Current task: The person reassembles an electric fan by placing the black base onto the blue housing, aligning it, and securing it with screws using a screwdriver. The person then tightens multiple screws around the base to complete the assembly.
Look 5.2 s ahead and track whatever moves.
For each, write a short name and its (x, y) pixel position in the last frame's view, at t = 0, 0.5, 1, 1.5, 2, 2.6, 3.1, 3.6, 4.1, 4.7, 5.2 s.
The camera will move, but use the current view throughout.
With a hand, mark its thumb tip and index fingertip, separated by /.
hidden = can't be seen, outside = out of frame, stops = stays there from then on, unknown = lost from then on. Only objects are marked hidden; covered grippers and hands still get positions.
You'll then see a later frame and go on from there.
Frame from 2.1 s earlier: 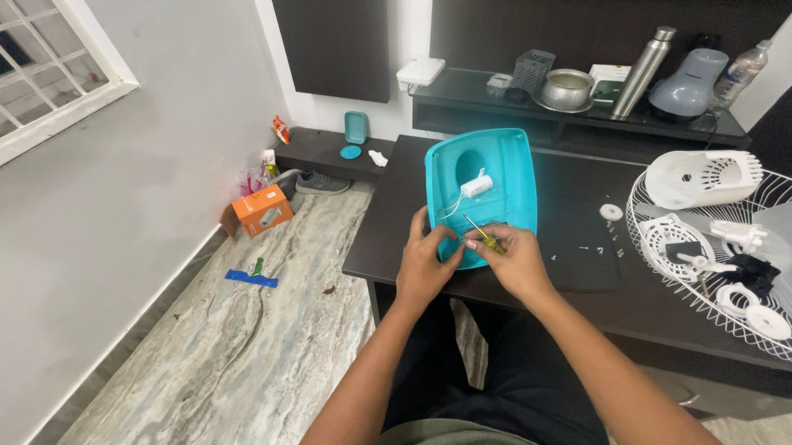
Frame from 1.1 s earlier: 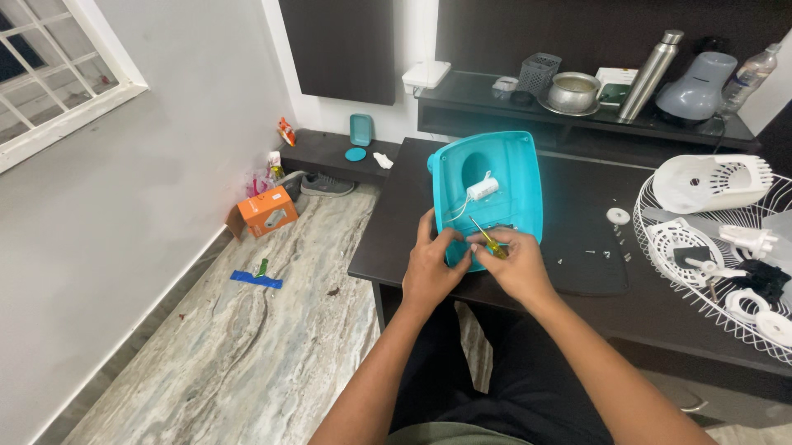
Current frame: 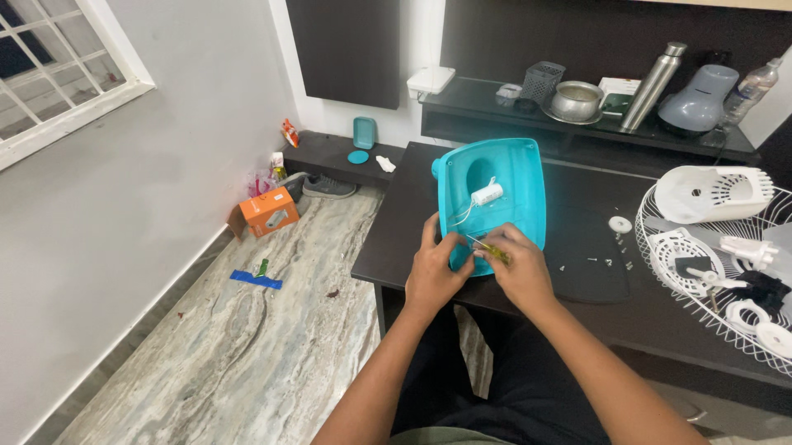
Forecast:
right hand: (478, 253)/(478, 242) (474, 254)/(478, 245) (480, 255)/(475, 246) (477, 257)/(477, 247) (478, 252)/(478, 244) (476, 249)/(480, 240) (503, 258)/(500, 242) (499, 268)/(493, 253) (497, 267)/(492, 252) (492, 257)/(493, 253) (490, 261)/(494, 255)

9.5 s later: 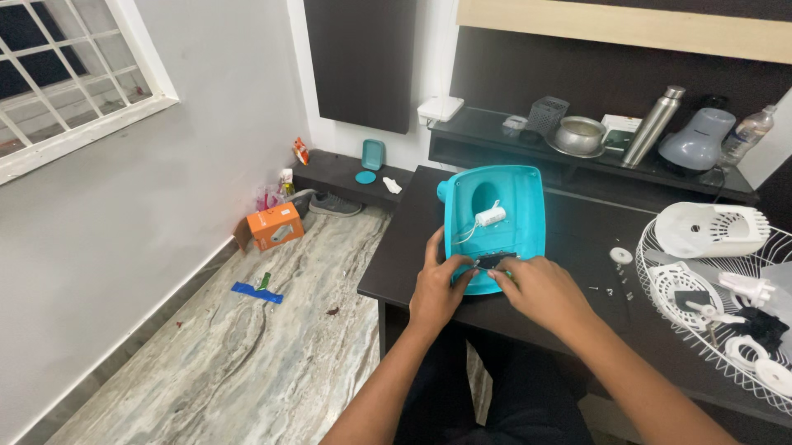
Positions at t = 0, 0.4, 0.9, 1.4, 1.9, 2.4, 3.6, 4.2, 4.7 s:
right hand: (492, 276)/(505, 282) (495, 284)/(493, 271) (498, 279)/(502, 272) (499, 286)/(503, 266) (489, 277)/(510, 284) (490, 281)/(505, 280) (497, 287)/(499, 274) (499, 291)/(502, 272) (495, 292)/(503, 285)

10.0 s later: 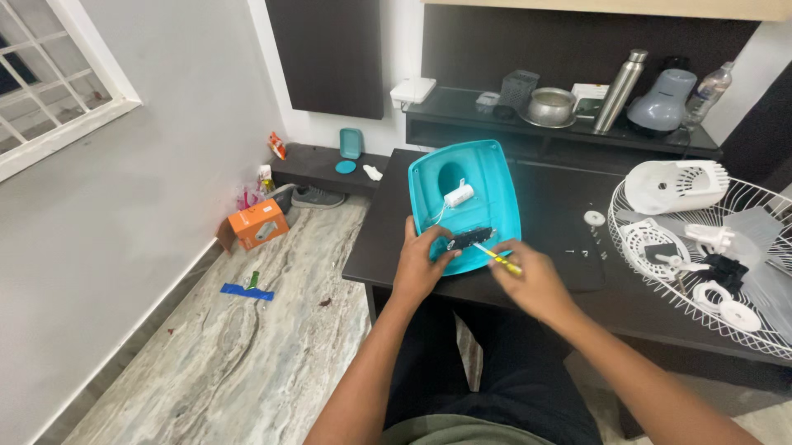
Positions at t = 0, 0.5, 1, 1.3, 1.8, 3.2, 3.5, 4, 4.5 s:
yellow-handled screwdriver: (500, 260) (526, 242) (524, 245) (514, 248) (514, 246) (476, 260) (475, 258) (462, 262) (460, 258)
right hand: (491, 264)/(495, 254) (521, 247)/(518, 237) (516, 250)/(514, 240) (514, 254)/(516, 244) (512, 249)/(513, 250) (467, 264)/(471, 255) (468, 265)/(471, 257) (460, 269)/(469, 259) (464, 261)/(461, 260)

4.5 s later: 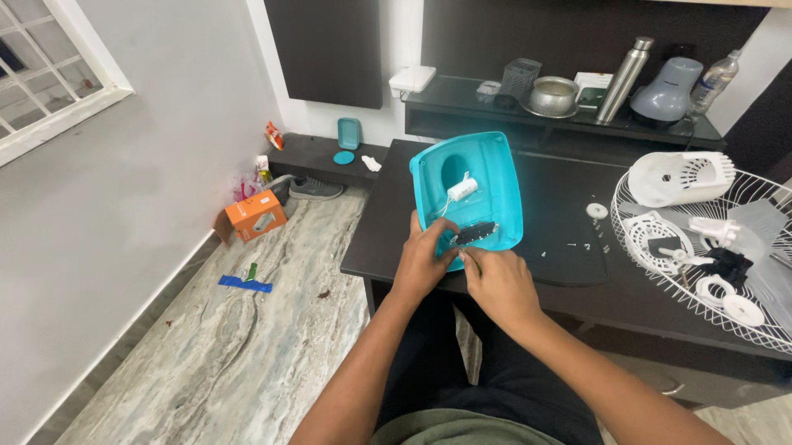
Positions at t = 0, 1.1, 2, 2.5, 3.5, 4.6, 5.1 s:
yellow-handled screwdriver: (460, 251) (558, 246) (549, 245) (545, 238) (545, 236) hidden (576, 258)
white cylindrical capacitor with wires: (462, 189) (462, 189) (462, 192) (465, 194) (492, 223) stops
small silver screw: (543, 255) (543, 255) (543, 255) hidden hidden (505, 222) (503, 220)
left hand: (457, 252)/(454, 228) (451, 229)/(433, 212) (449, 203)/(462, 179) (454, 204)/(467, 173) (486, 233)/(491, 216) (490, 239)/(489, 226) (488, 240)/(488, 227)
right hand: (465, 255)/(461, 253) (553, 250)/(556, 239) (546, 252)/(545, 241) (539, 260)/(536, 251) (544, 256)/(540, 244) (508, 229)/(508, 219) (506, 226)/(505, 219)

